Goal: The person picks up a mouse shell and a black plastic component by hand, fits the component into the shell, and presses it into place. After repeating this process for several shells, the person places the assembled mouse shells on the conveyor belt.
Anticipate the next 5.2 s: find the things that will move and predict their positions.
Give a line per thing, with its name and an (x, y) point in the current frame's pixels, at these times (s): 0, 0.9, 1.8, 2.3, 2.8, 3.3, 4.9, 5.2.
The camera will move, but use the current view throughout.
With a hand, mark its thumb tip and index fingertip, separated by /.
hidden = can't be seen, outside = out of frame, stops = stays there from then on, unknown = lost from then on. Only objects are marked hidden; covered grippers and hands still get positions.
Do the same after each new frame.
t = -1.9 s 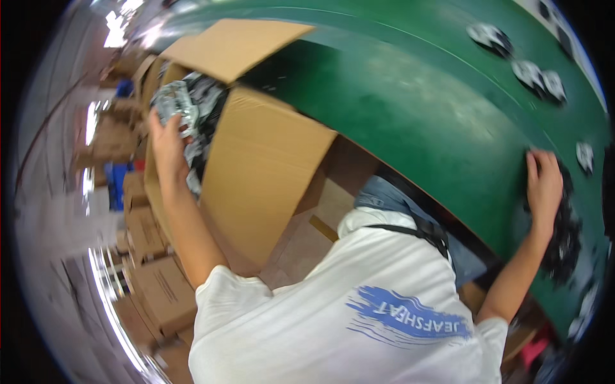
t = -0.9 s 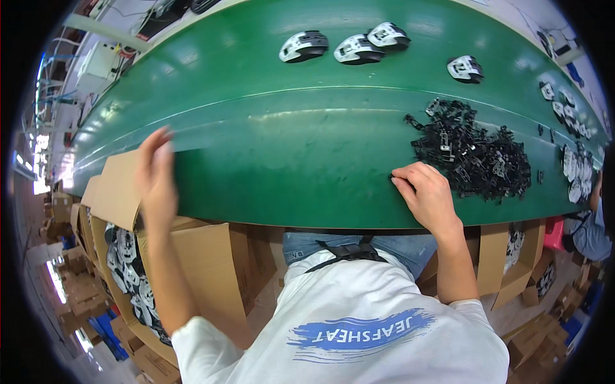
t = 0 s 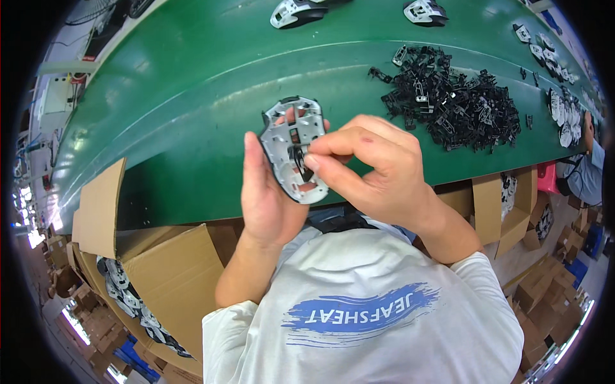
white and black mouse shell: (295, 150) (345, 167) (357, 169) (348, 155) (347, 155) (350, 153) (127, 347) hidden
small black plastic component: (301, 161) (342, 165) (353, 166) (347, 150) (346, 150) (347, 147) hidden hidden
small black plastic component: hidden hidden hidden hidden hidden hidden (377, 58) (354, 134)
left hand: (238, 136)/(292, 107) (312, 149)/(342, 130) (330, 154)/(351, 128) (341, 164)/(337, 133) (339, 160)/(333, 132) (341, 159)/(335, 131) (125, 342)/(123, 339) (124, 327)/(127, 327)
right hand: (320, 161)/(325, 151) (360, 164)/(363, 160) (367, 159)/(367, 131) (361, 163)/(365, 125) (357, 160)/(358, 114) (360, 156)/(361, 105) (378, 56)/(377, 50) (362, 136)/(361, 127)

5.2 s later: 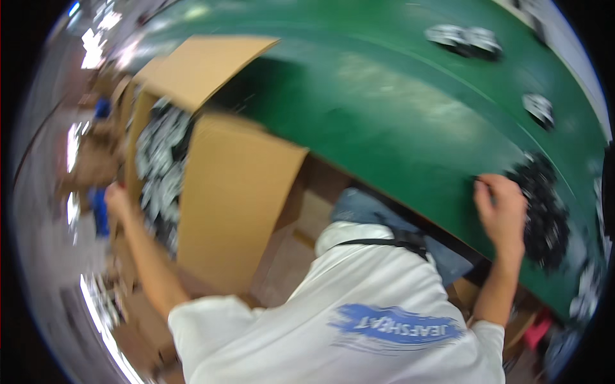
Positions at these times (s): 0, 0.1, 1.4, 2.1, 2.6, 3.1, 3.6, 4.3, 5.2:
white and black mouse shell: (448, 37) (448, 37) (487, 181) (495, 198) (491, 211) (481, 215) (484, 224) (468, 213) (456, 207)
small black plastic component: (477, 180) (472, 191) (488, 180) (488, 199) (484, 206) (475, 207) (475, 217) (462, 205) (447, 200)
left hand: (116, 180)/(118, 182) (135, 105)/(132, 100) (459, 166)/(477, 163) (470, 177)/(489, 184) (469, 185)/(486, 197) (462, 187)/(476, 198) (467, 219)/(476, 205) (451, 209)/(461, 186) (445, 190)/(445, 161)
right hand: (481, 185)/(485, 179) (475, 195)/(479, 192) (491, 182)/(500, 182) (494, 202)/(500, 204) (487, 213)/(495, 214) (479, 223)/(486, 218) (483, 221)/(504, 198) (460, 219)/(495, 193) (466, 222)/(483, 180)

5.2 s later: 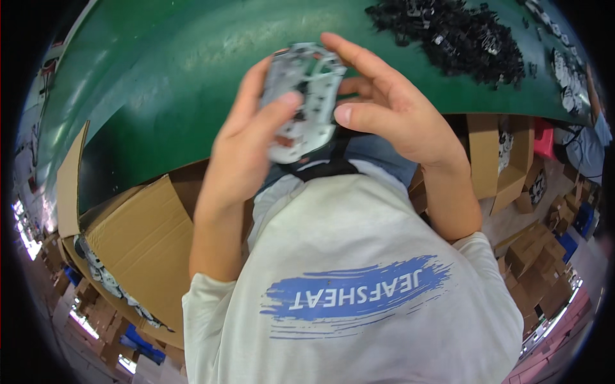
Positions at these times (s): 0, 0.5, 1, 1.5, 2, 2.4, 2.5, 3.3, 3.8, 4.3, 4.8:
white and black mouse shell: (302, 103) (97, 296) hidden hidden hidden hidden hidden hidden hidden hidden hidden
white and black mouse shell: hidden hidden hidden outside outside (277, 92) (295, 104) (321, 110) (326, 125) (344, 114) (328, 104)
small black plastic component: hidden (373, 20) (341, 49) (364, 69) (350, 83) (286, 93) (299, 102) (317, 106) (323, 121) (343, 112) (327, 102)
left hand: (274, 98)/(267, 65) (99, 303)/(97, 297) (91, 310)/(91, 307) outside outside (199, 80)/(275, 42) (235, 77)/(298, 54) (282, 73)/(332, 68) (282, 89)/(329, 77) (332, 128)/(334, 86) (312, 119)/(313, 92)
right hand: (340, 105)/(328, 41) (386, 30)/(378, 17) (357, 50)/(352, 39) (372, 69)/(374, 65) (365, 83)/(373, 69) (310, 88)/(310, 81) (321, 101)/(319, 98) (342, 112)/(349, 109) (345, 119)/(351, 110) (361, 103)/(367, 58) (333, 122)/(348, 61)

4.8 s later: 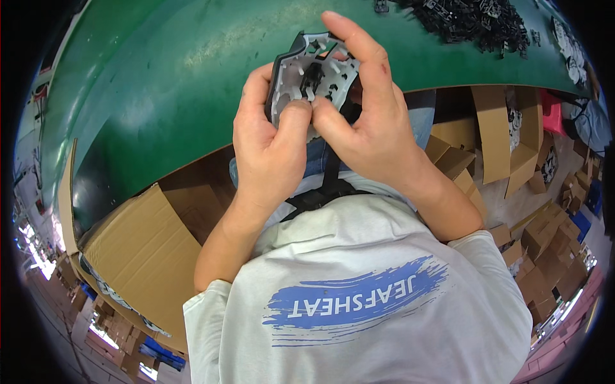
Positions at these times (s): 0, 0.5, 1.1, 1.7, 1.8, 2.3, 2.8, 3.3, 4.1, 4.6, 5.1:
white and black mouse shell: (313, 82) (316, 78) (85, 281) hidden hidden hidden hidden hidden hidden hidden hidden
white and black mouse shell: hidden hidden hidden outside outside outside (252, 34) (315, 69) (319, 75) (325, 85) (333, 96)
small black plastic component: (311, 80) (315, 76) (84, 280) hidden hidden hidden hidden hidden hidden hidden hidden
small black plastic component: hidden hidden hidden (382, 7) (384, 22) (383, 79) (294, 51) (313, 72) (323, 69) (316, 83) (328, 91)
left hand: (297, 102)/(296, 72) (296, 100)/(288, 68) (88, 301)/(84, 287) (118, 331)/(119, 329) (91, 305)/(88, 305) outside (172, 31)/outside (246, 57)/(325, 39) (245, 60)/(328, 49) (263, 69)/(331, 46) (266, 81)/(328, 55)
right hand: (322, 103)/(328, 27) (324, 95)/(325, 21) (383, 6)/outside (388, 9)/(388, 4) (388, 22)/(389, 17) (389, 77)/(393, 73) (323, 59)/(332, 40) (333, 67)/(348, 63) (338, 65)/(348, 60) (338, 84)/(345, 80) (350, 84)/(354, 58)

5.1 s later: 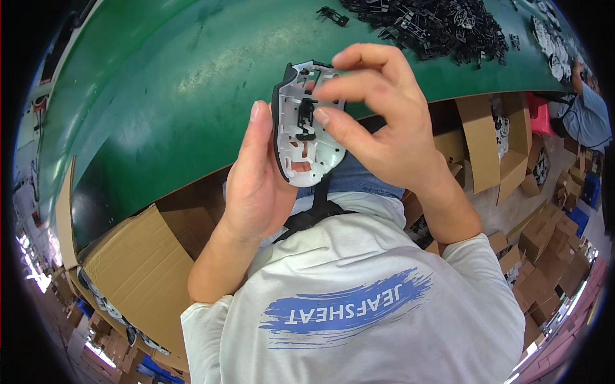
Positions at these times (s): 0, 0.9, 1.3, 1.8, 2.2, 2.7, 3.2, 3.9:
white and black mouse shell: (309, 124) (304, 127) (303, 116) (78, 303) (151, 339) hidden hidden hidden
white and black mouse shell: hidden hidden hidden hidden hidden outside outside (223, 40)
small black plastic component: (306, 119) (302, 125) (301, 114) (76, 300) hidden hidden hidden hidden
small black plastic component: (332, 16) (332, 16) (332, 16) (332, 16) (329, 15) (341, 57) (359, 68) (263, 70)
left hand: (250, 113)/(305, 85) (293, 142)/(279, 105) (291, 133)/(280, 94) (84, 309)/(79, 297) (140, 344)/(144, 343) (60, 138)/(47, 125) outside (190, 103)/(239, 53)
right hand: (325, 112)/(326, 88) (312, 136)/(311, 69) (307, 133)/(307, 65) (329, 24)/(327, 1) (340, 18)/(332, 5) (352, 67)/(351, 58) (364, 81)/(363, 75) (290, 68)/(284, 38)

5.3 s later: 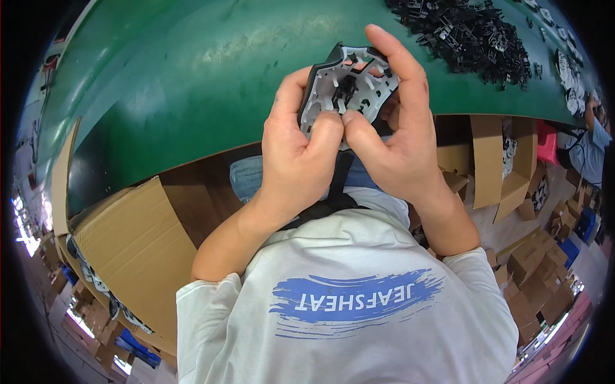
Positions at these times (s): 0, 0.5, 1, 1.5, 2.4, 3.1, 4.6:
white and black mouse shell: (346, 93) (343, 99) (77, 205) (115, 304) hidden hidden hidden
white and black mouse shell: hidden hidden hidden hidden outside (294, 49) (342, 96)
small black plastic component: hidden hidden hidden hidden (378, 78) (326, 102) (335, 92)
left hand: (328, 110)/(331, 74) (326, 111)/(319, 76) (81, 229)/(81, 203) (105, 321)/(111, 312) outside (221, 48)/(297, 33) (267, 74)/(341, 62)
right hand: (355, 116)/(368, 35) (352, 111)/(382, 32) (372, 25)/outside (384, 4)/outside (385, 81)/(385, 72) (342, 106)/(344, 93) (360, 96)/(358, 95)

